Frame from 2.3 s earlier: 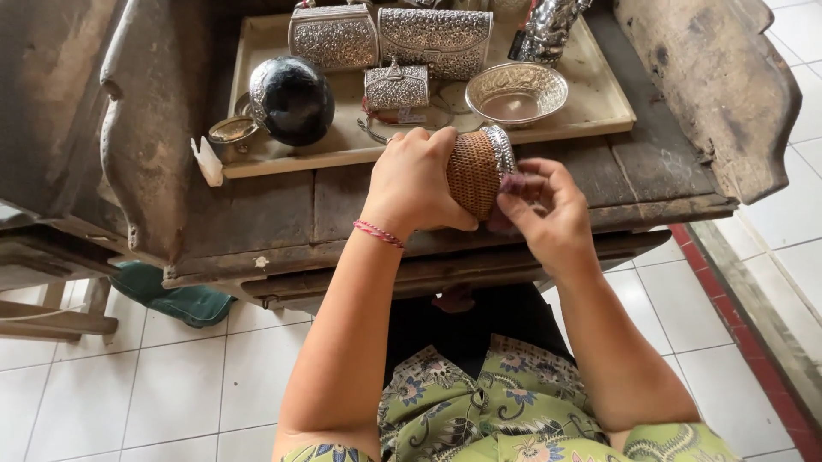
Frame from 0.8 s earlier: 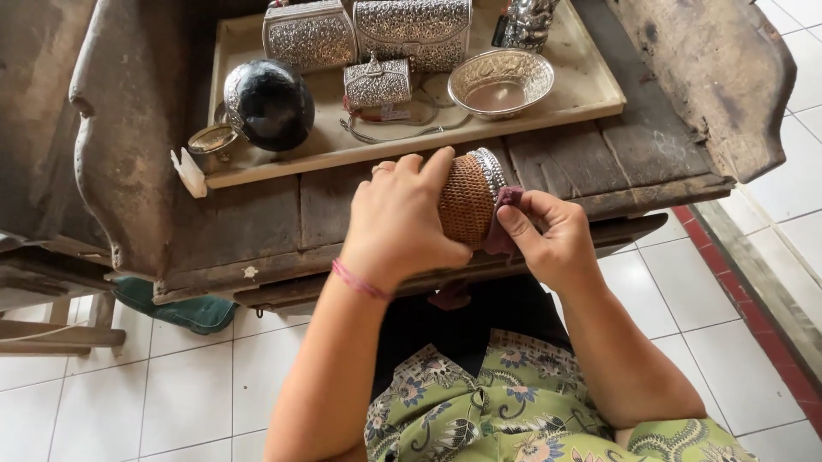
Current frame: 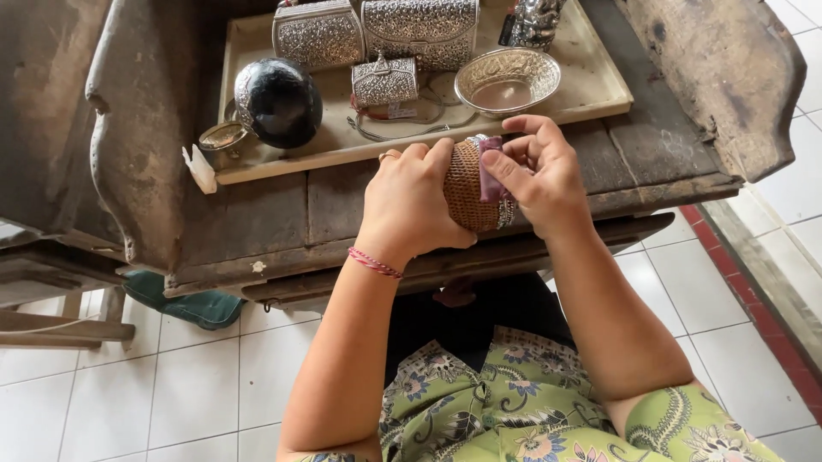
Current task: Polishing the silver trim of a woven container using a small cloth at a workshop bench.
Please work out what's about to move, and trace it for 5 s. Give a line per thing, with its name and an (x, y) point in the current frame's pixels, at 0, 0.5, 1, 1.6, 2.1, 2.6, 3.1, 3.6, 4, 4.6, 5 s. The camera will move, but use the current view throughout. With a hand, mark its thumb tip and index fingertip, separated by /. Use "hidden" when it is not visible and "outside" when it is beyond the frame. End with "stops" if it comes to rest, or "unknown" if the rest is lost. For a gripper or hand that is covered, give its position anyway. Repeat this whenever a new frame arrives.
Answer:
small purple polishing cloth: (492, 172) (492, 171) (500, 188) (498, 191) (497, 200) (516, 193) (507, 164) (508, 157) (515, 190) stops
left hand: (468, 244)/(446, 154) (467, 242)/(448, 152) (468, 238)/(447, 154) (464, 225)/(449, 144) (466, 226)/(448, 140) (477, 250)/(461, 151) (476, 236)/(455, 151) stops
right hand: (484, 154)/(503, 126) (480, 157)/(505, 121) (493, 184)/(515, 160) (496, 184)/(497, 190) (495, 191)/(491, 204) (508, 185)/(504, 213) (506, 165)/(519, 156) (503, 157)/(521, 161) (512, 192)/(533, 201) (508, 198)/(534, 186) (510, 200)/(545, 169)

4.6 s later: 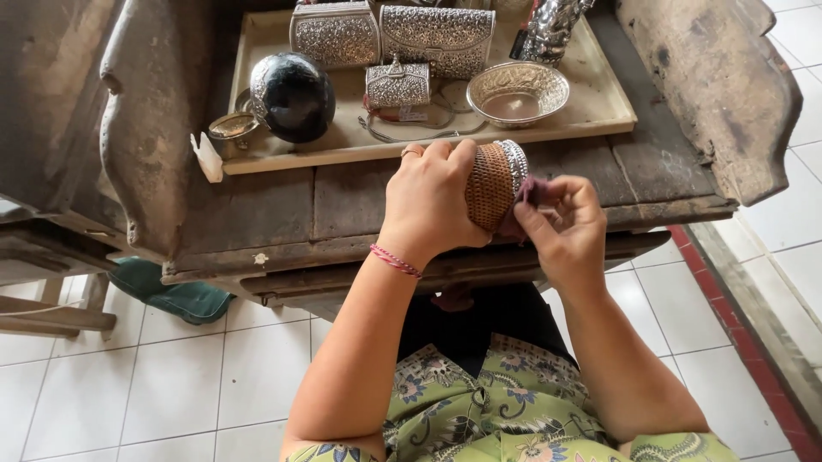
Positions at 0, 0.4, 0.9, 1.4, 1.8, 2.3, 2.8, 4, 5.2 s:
small purple polishing cloth: (523, 201) (523, 202) (524, 206) (522, 201) (519, 173) (527, 210) (530, 208) (532, 173) (519, 147)
left hand: (481, 239)/(466, 164) (480, 237)/(466, 165) (480, 232)/(464, 163) (481, 234)/(465, 157) (482, 230)/(461, 162) (479, 248)/(476, 137) (483, 238)/(470, 158) stops
right hand: (514, 206)/(541, 196) (516, 208)/(552, 179) (514, 212)/(546, 188) (509, 208)/(537, 190) (512, 182)/(521, 180) (515, 209)/(516, 226) (515, 209)/(522, 205) (526, 173)/(542, 158) (519, 137)/(530, 120)

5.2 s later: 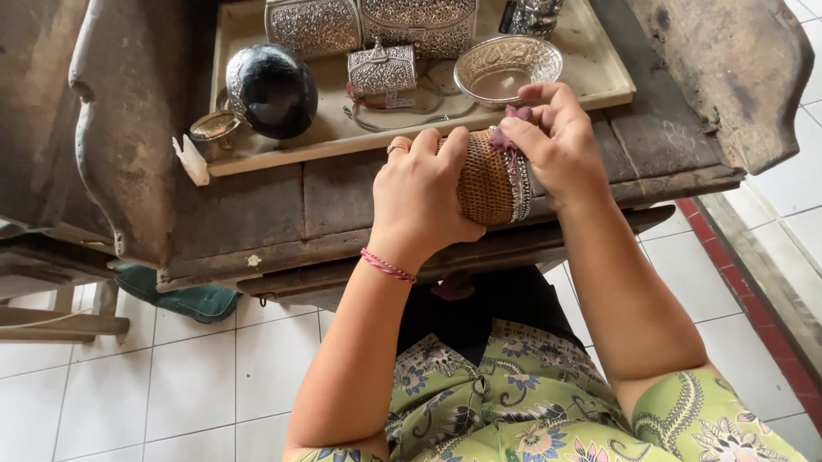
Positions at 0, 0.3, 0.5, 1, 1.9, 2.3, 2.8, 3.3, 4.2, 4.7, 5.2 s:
woven container with silver rim: (480, 178) (478, 173) (478, 169) (476, 162) (477, 158) (485, 190) (481, 170) stops
small purple polishing cloth: (510, 128) (528, 182) (531, 180) (527, 179) (523, 179) (531, 210) (533, 180) (526, 160) (515, 135) (518, 156) (522, 160)
left hand: (476, 232)/(458, 145) (475, 230)/(462, 143) (472, 225)/(462, 140) (474, 214)/(455, 145) (474, 209)/(453, 143) (484, 252)/(471, 138) (474, 228)/(455, 132) (472, 227)/(456, 132) (467, 228)/(457, 131) stops
right hand: (509, 118)/(520, 99) (518, 192)/(538, 163) (520, 190)/(548, 159) (517, 184)/(549, 159) (500, 192)/(513, 179) (518, 214)/(525, 217) (517, 184)/(527, 177) (521, 167)/(544, 136) (520, 123)/(529, 117) (517, 139)/(527, 147) (524, 150)/(548, 139)

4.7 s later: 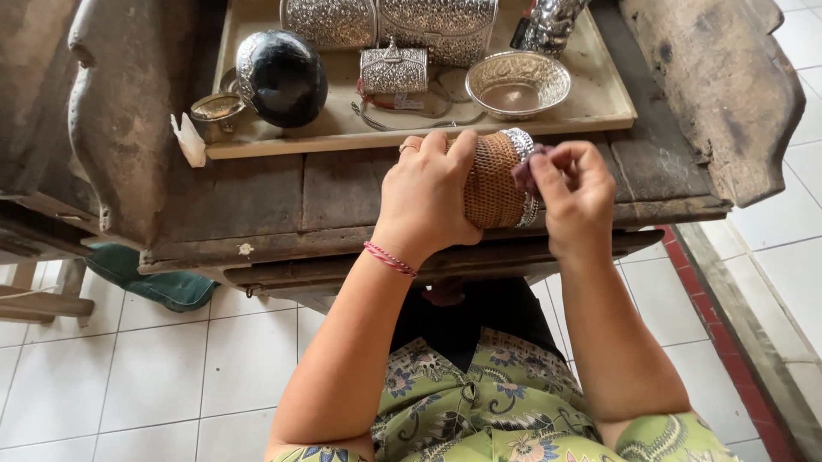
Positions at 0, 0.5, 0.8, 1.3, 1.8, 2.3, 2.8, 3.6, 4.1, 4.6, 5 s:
small purple polishing cloth: (528, 168) (530, 173) (526, 189) (517, 164) (518, 174) (515, 168) (518, 174) (532, 211) (522, 175) (519, 167) (525, 200)
left hand: (470, 236)/(469, 140) (468, 234)/(470, 144) (466, 232)/(469, 145) (467, 232)/(464, 147) (468, 230)/(461, 151) (472, 229)/(461, 151) (472, 223)/(459, 152) (485, 249)/(479, 143) (481, 239)/(471, 159) (483, 236)/(470, 162) (485, 230)/(468, 160)
right hand: (529, 152)/(538, 160) (533, 164)/(557, 155) (521, 184)/(538, 182) (510, 159)/(536, 147) (527, 163)/(546, 173) (521, 153)/(537, 167) (529, 160)/(535, 162) (525, 206)/(534, 192) (523, 165)/(541, 142) (529, 154)/(537, 147) (533, 191)/(543, 197)

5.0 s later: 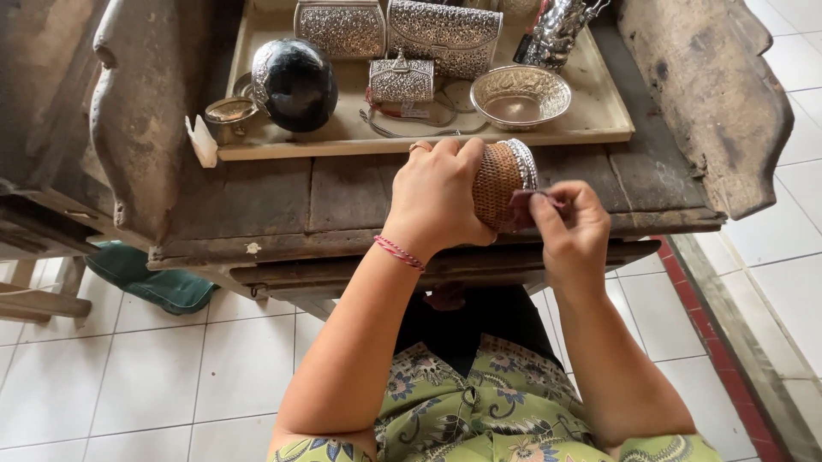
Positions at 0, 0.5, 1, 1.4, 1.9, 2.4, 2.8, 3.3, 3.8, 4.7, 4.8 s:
woven container with silver rim: (492, 186) (491, 181) (488, 185) (490, 188) (492, 191) (493, 190) (492, 187) (490, 177) (485, 171) (486, 193) (488, 189)
small purple polishing cloth: (525, 205) (529, 200) (526, 157) (524, 174) (517, 151) (523, 204) (523, 216) (520, 210) (526, 210) (533, 189) (536, 174)
left hand: (486, 234)/(471, 166) (485, 228)/(468, 165) (484, 234)/(470, 164) (485, 234)/(473, 163) (484, 238)/(474, 168) (481, 237)/(473, 167) (483, 235)/(473, 165) (484, 223)/(467, 162) (486, 215)/(465, 157) (473, 252)/(480, 151) (477, 247)/(476, 149)
right hand: (533, 197)/(542, 203) (529, 200)/(539, 205) (530, 175)/(527, 168) (521, 161)/(525, 153) (518, 142)/(533, 150) (517, 185)/(532, 202) (522, 204)/(541, 220) (523, 199)/(539, 214) (520, 202)/(538, 218) (522, 184)/(529, 185) (527, 176)/(538, 168)

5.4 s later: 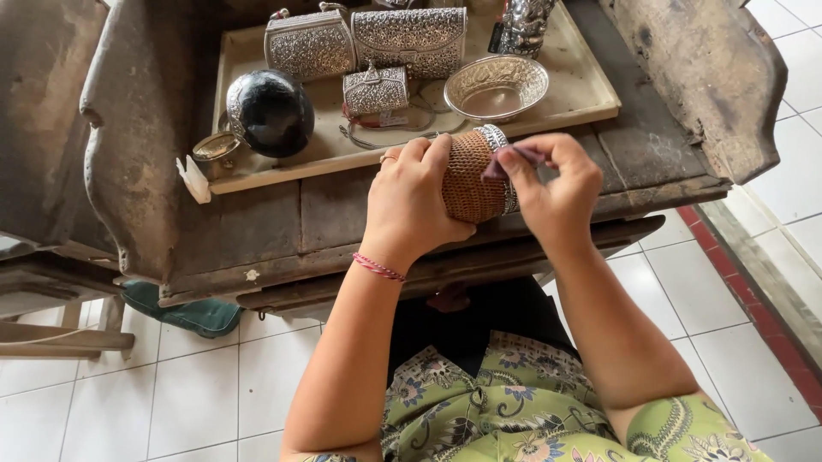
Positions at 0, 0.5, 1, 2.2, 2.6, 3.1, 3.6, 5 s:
woven container with silver rim: (466, 178) (464, 174) (461, 176) (465, 177) (465, 177) (462, 177) (461, 169) (432, 252)
small purple polishing cloth: (506, 162) (499, 156) (495, 154) (497, 148) (497, 150) (498, 172) (507, 187) (484, 250)
left hand: (467, 233)/(446, 140) (465, 232)/(442, 142) (464, 232)/(442, 142) (465, 235)/(444, 140) (464, 234)/(444, 138) (463, 232)/(444, 138) (464, 226)/(440, 135) (470, 286)/(417, 220)
right hand: (492, 152)/(512, 152) (491, 148)/(518, 159) (496, 143)/(521, 151) (496, 140)/(512, 152) (498, 138)/(516, 152) (498, 164)/(510, 170) (499, 177)/(502, 169) (465, 244)/(469, 248)

